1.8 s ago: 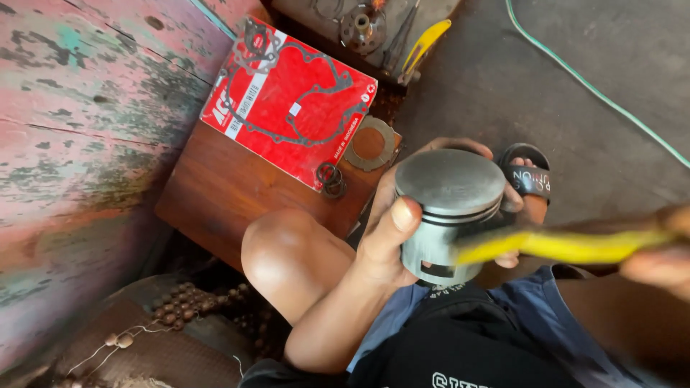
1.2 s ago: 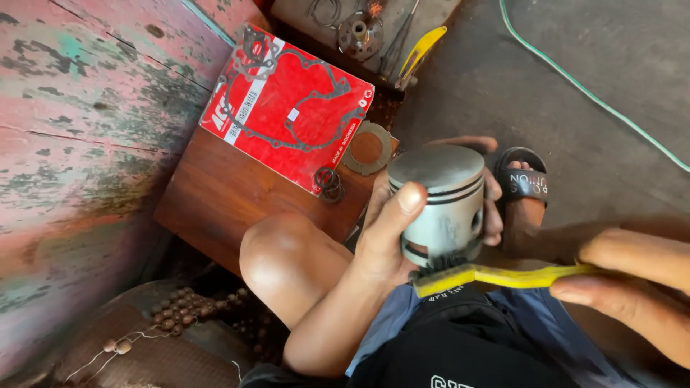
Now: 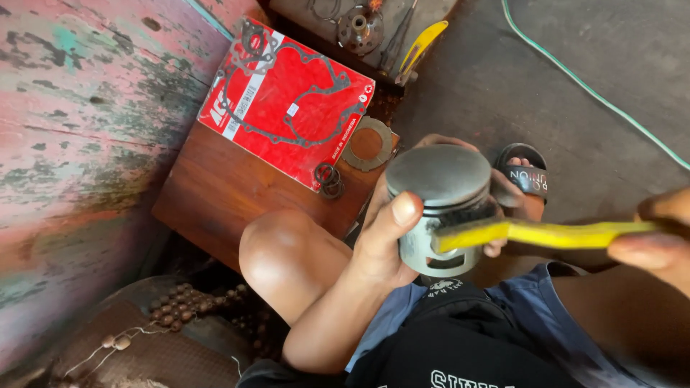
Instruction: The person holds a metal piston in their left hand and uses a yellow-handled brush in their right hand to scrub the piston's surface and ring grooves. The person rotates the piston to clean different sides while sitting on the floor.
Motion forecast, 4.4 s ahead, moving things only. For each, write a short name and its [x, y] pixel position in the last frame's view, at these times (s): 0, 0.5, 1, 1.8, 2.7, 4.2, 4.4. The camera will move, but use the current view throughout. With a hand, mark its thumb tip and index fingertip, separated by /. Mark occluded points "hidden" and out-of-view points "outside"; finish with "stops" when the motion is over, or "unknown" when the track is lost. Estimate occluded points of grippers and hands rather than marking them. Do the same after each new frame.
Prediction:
silver metal piston: [440, 210] [437, 215] [435, 217] [431, 219] [494, 218] [501, 228] [496, 223]
yellow-handled brush: [555, 235] [569, 219] [573, 212] [560, 235] [660, 181] [615, 213] [593, 253]
left hand: [413, 206]/[473, 160] [411, 208]/[490, 166] [412, 212]/[461, 174] [384, 218]/[469, 166] [546, 246]/[512, 157] [555, 242]/[520, 175] [540, 241]/[513, 171]
right hand: [592, 263]/[592, 247] [584, 248]/[600, 264] [588, 246]/[593, 254] [610, 264]/[676, 266] outside [658, 244]/outside [647, 267]/outside

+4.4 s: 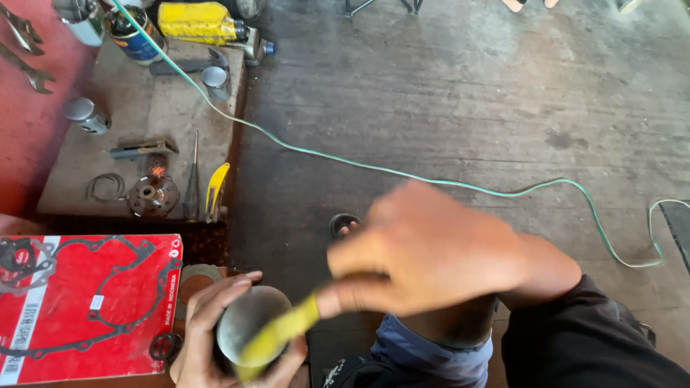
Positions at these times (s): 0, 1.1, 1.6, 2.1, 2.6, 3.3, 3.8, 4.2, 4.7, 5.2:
yellow-handled brush: [301, 317] [300, 309] [298, 308] [298, 300] [304, 319] [299, 307] [300, 313] [298, 305] stops
right hand: [325, 309]/[369, 284] [322, 299]/[371, 273] [321, 297]/[367, 273] [322, 289]/[370, 267] [326, 299]/[370, 278] [323, 296]/[373, 272] [325, 299]/[377, 278] [325, 308]/[371, 285] [325, 314]/[374, 289] [322, 312]/[367, 288]

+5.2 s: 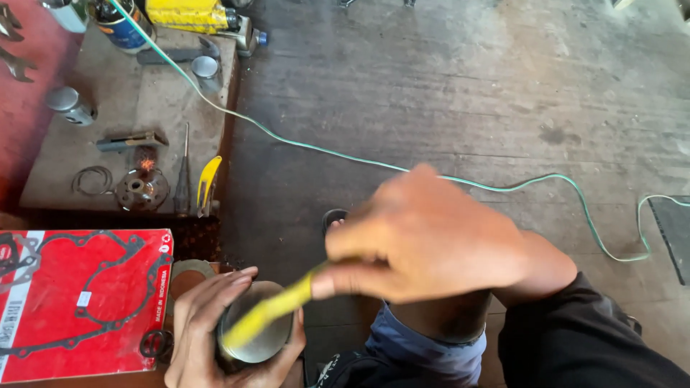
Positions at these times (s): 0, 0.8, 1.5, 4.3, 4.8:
silver metal piston: [256, 324] [257, 328] [258, 325] [201, 370] [201, 371]
yellow-handled brush: [291, 297] [293, 307] [295, 314] hidden hidden
left hand: [294, 306]/[247, 283] [295, 301]/[251, 285] [299, 304]/[251, 283] [252, 365]/[169, 332] [254, 369]/[171, 332]
right hand: [318, 309]/[364, 284] [318, 297]/[373, 272] [319, 300]/[364, 277] unknown

